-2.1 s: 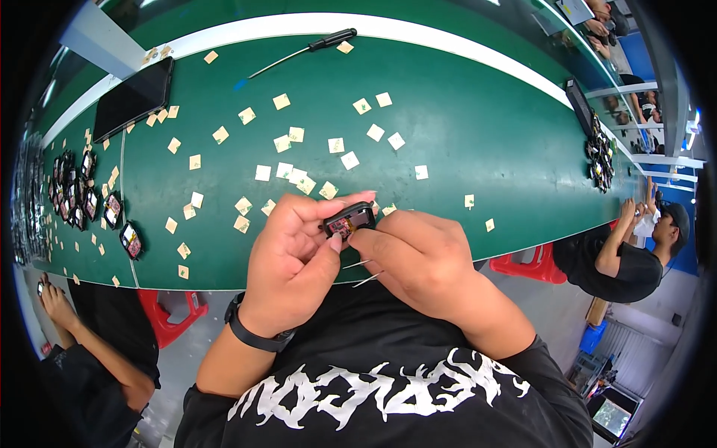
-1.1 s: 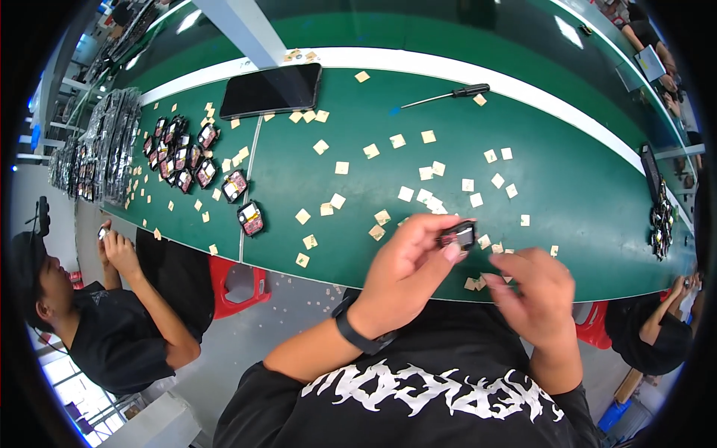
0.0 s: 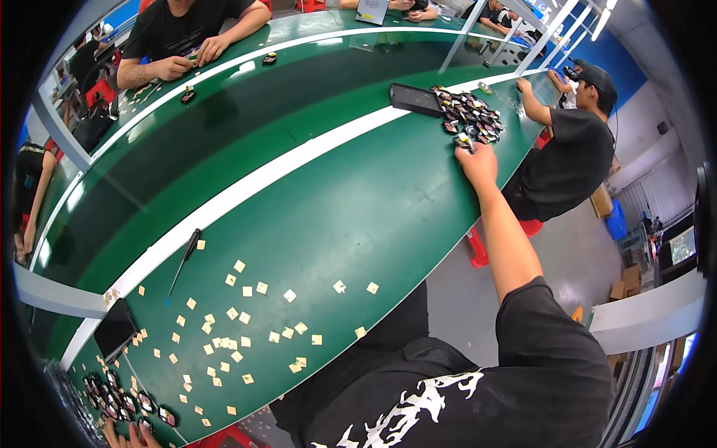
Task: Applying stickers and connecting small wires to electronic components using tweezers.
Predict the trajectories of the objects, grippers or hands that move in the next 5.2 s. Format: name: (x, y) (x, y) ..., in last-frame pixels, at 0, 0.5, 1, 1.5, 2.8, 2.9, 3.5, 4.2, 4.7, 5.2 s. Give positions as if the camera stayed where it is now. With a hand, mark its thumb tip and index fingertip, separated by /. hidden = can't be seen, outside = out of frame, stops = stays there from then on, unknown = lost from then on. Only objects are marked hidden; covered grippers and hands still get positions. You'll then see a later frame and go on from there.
black smartwatch case with battery: (463, 142) (320, 297) (232, 378) (233, 374) (237, 373) (236, 373) (235, 375) stops
black smartwatch case with battery: hidden (343, 296) (277, 331) (263, 328) stops
metal tweezers: hidden hidden hidden (278, 357) (269, 352) (270, 351) (277, 356) (261, 343) (265, 340) (273, 347)
left hand: (142, 423)/(136, 422) (250, 372)/(229, 344) (251, 384)/(222, 349) (256, 372)/(238, 350) (255, 372)/(247, 345) (255, 372)/(248, 345) (257, 371)/(252, 345) (260, 377)/(250, 343) (254, 376)/(243, 343) (262, 376)/(254, 350)
right hand: (461, 150)/(471, 153) (344, 306)/(335, 270) (291, 348)/(280, 318) (291, 355)/(281, 347) (263, 365)/(262, 355) (264, 365)/(264, 356) (268, 365)/(264, 359) (267, 365)/(268, 357) (255, 363)/(252, 352) (259, 366)/(266, 364)

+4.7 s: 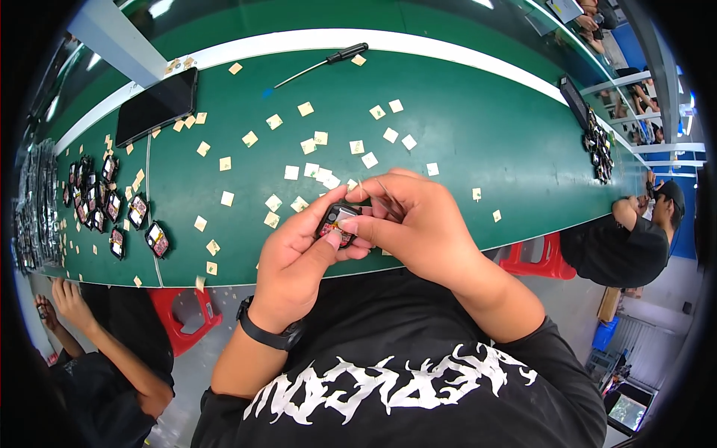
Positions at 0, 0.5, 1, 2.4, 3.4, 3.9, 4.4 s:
black smartwatch case with battery: (339, 224) (341, 229) (345, 227) (137, 252) stops
black smartwatch case with battery: (396, 184) (396, 184) (393, 199) (372, 241) (362, 224) (356, 223) (354, 227)
metal tweezers: (387, 199) (395, 212) (431, 202) (413, 237) (393, 231) (404, 234) (394, 244)
left hand: (336, 235)/(344, 189) (347, 240)/(352, 205) (342, 244)/(349, 205) (367, 256)/(371, 217) (357, 233)/(358, 215) (351, 231)/(359, 202) (354, 232)/(360, 215)
right hand: (353, 220)/(354, 205) (362, 225)/(365, 229) (413, 216)/(418, 185) (405, 262)/(408, 215) (401, 240)/(413, 236) (392, 251)/(400, 236) (384, 255)/(382, 236)

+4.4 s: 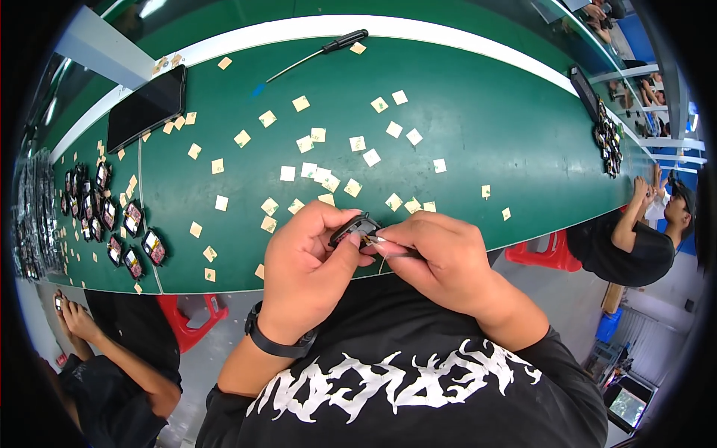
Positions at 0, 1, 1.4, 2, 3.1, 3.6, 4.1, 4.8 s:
black smartwatch case with battery: (355, 231) (351, 229) (350, 230) (352, 258) hidden hidden hidden (99, 259)
black smartwatch case with battery: hidden hidden hidden hidden hidden hidden (593, 140) (382, 209)
metal tweezers: (398, 248) (416, 200) (413, 193) (426, 213) hidden (598, 155) (590, 146) (451, 233)
left hand: (356, 236)/(361, 217) (355, 239)/(367, 216) (358, 237)/(364, 202) (344, 270)/(358, 213) (93, 282)/(92, 274) (86, 264)/(88, 265) (96, 278)/(93, 275) (383, 220)/(387, 197)
right hand: (387, 259)/(385, 240) (370, 223)/(381, 221) (369, 223)/(381, 219) (385, 241)/(392, 234) (459, 212)/(457, 215) (594, 152)/(602, 155) (587, 149)/(590, 142) (438, 240)/(450, 232)

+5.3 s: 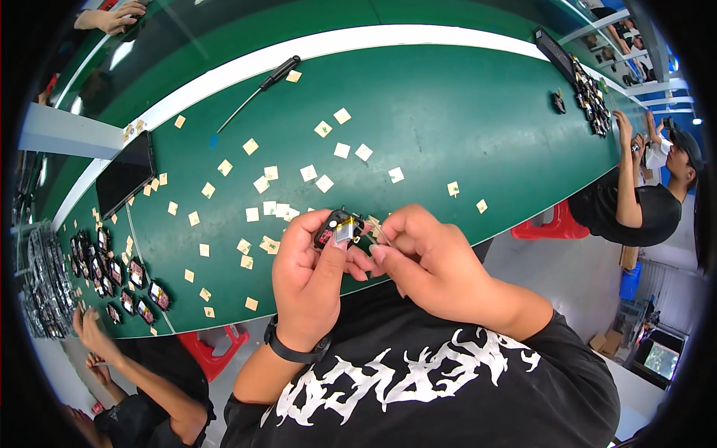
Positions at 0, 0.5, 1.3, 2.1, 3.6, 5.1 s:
black smartwatch case with battery: (339, 230) (344, 235) (346, 239) (348, 245) (179, 319) (126, 333)
black smartwatch case with battery: (558, 103) (558, 103) (558, 103) (558, 103) (561, 97) (313, 269)
metal tweezers: (383, 236) (385, 237) (398, 235) (406, 207) hidden (383, 260)
left hand: (338, 236)/(341, 218) (341, 239)/(350, 215) (350, 242)/(358, 219) (351, 254)/(359, 220) (194, 318)/(183, 303) (329, 269)/(325, 225)
right hand: (382, 255)/(390, 242) (374, 254)/(386, 240) (382, 246)/(378, 236) (366, 232)/(380, 225) (546, 96)/(558, 101) (378, 276)/(383, 242)

